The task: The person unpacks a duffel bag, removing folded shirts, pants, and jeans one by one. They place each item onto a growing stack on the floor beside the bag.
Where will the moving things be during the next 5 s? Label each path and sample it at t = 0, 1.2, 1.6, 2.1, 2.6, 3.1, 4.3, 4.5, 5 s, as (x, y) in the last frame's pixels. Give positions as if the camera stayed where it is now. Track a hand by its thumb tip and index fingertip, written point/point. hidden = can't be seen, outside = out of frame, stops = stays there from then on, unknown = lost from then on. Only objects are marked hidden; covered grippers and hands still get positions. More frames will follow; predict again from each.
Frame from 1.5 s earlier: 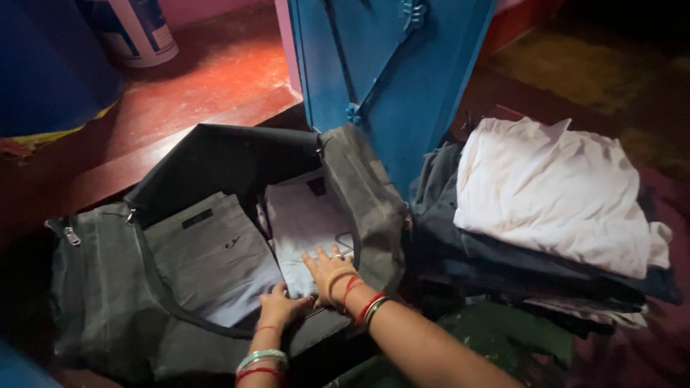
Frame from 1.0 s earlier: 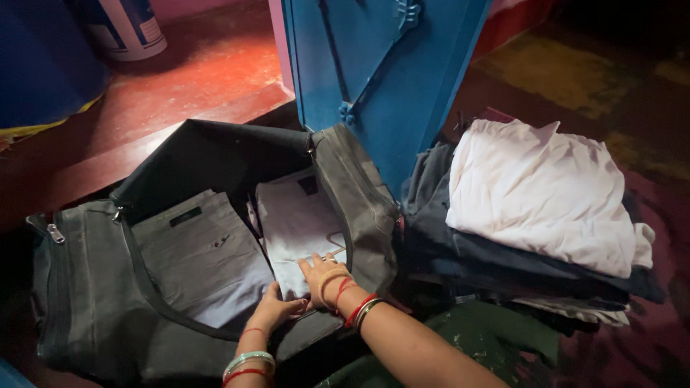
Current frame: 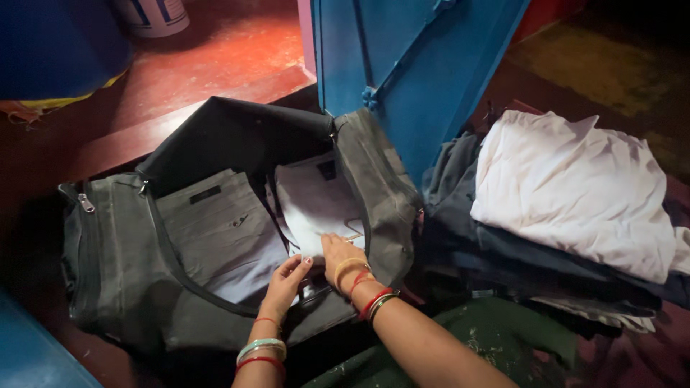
folded white jeans with brown pocket stitching: (317, 207) (314, 217) (313, 219) (314, 223) (316, 224) (309, 232) (265, 244) (262, 244) (254, 251)
left hand: (308, 262)/(311, 259) (256, 254)/(289, 252) (297, 265)/(298, 260) (295, 270)/(296, 264) (290, 265)/(288, 254) (274, 267)/(274, 257) (231, 261)/(238, 251) (225, 262)/(233, 253) (196, 266)/(207, 258)
right hand: (328, 258)/(326, 240) (319, 267)/(308, 242) (314, 286)/(306, 260) (324, 285)/(311, 252) (332, 279)/(314, 242) (339, 278)/(324, 244) (337, 265)/(338, 258) (329, 262)/(332, 260) (329, 264)/(336, 252)

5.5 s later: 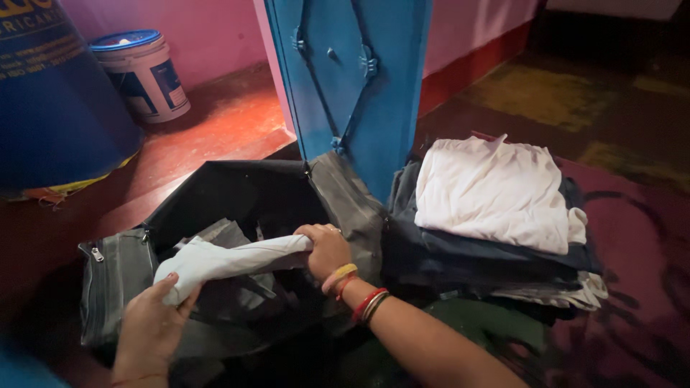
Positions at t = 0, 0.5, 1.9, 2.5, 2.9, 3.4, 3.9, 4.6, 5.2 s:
folded white jeans with brown pocket stitching: (230, 261) (222, 282) (242, 321) (238, 335) (245, 337) (240, 321) (247, 281) (323, 228) (435, 186)
left hand: (171, 276)/(179, 272) (161, 302)/(173, 303) (181, 322)/(183, 341) (192, 330)/(195, 344) (195, 335)/(196, 345) (196, 322)/(197, 329) (199, 287)/(196, 303) (282, 210)/(280, 216) (403, 160)/(399, 160)
right hand: (299, 245)/(294, 236) (297, 269)/(292, 256) (278, 304)/(305, 295) (267, 312)/(294, 297) (276, 310)/(289, 281) (273, 289)/(264, 266) (289, 252)/(279, 225) (368, 196)/(362, 165) (484, 160)/(480, 134)

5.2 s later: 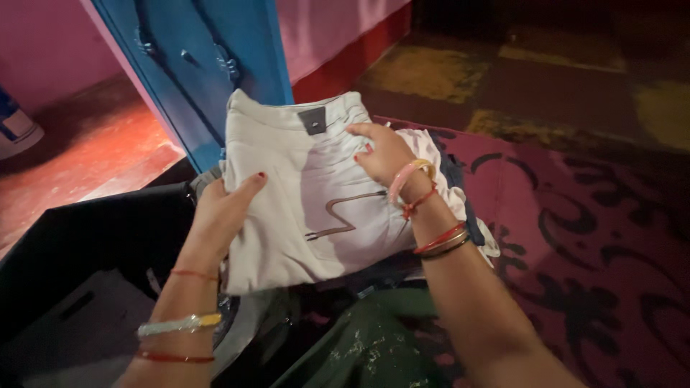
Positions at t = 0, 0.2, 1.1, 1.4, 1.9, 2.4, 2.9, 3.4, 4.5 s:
folded white jeans with brown pocket stitching: (310, 194) (340, 185) (369, 191) (374, 193) (373, 190) (379, 193) (376, 194) (379, 193) (378, 179)
left hand: (261, 175)/(264, 173) (291, 167)/(289, 174) (329, 181)/(325, 185) (334, 187)/(300, 166) (346, 195)/(327, 165) (347, 196)/(325, 167) (333, 190)/(317, 209) (325, 189)/(309, 218) (311, 181)/(324, 189)
right hand: (357, 156)/(348, 129) (383, 152)/(376, 124) (390, 166)/(399, 142) (371, 170)/(395, 139) (369, 168)/(393, 142) (373, 167)/(395, 140) (413, 157)/(440, 170) (440, 160)/(452, 183) (446, 158)/(445, 184)

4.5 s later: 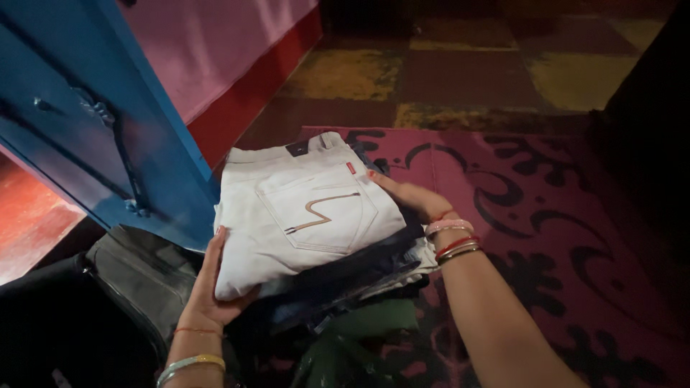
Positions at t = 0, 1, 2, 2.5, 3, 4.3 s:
folded white jeans with brown pocket stitching: (303, 211) (303, 186) (297, 182) (302, 208) (301, 208) (466, 201)
left hand: (221, 234)/(244, 235) (230, 203)/(239, 197) (227, 212)/(231, 201) (245, 241)/(255, 246) (249, 220)/(258, 227) (430, 205)/(412, 195)
right hand: (371, 175)/(379, 198) (407, 160)/(405, 176) (422, 158)/(378, 186) (357, 164)/(351, 177) (351, 169)/(349, 148) (528, 185)/(522, 161)

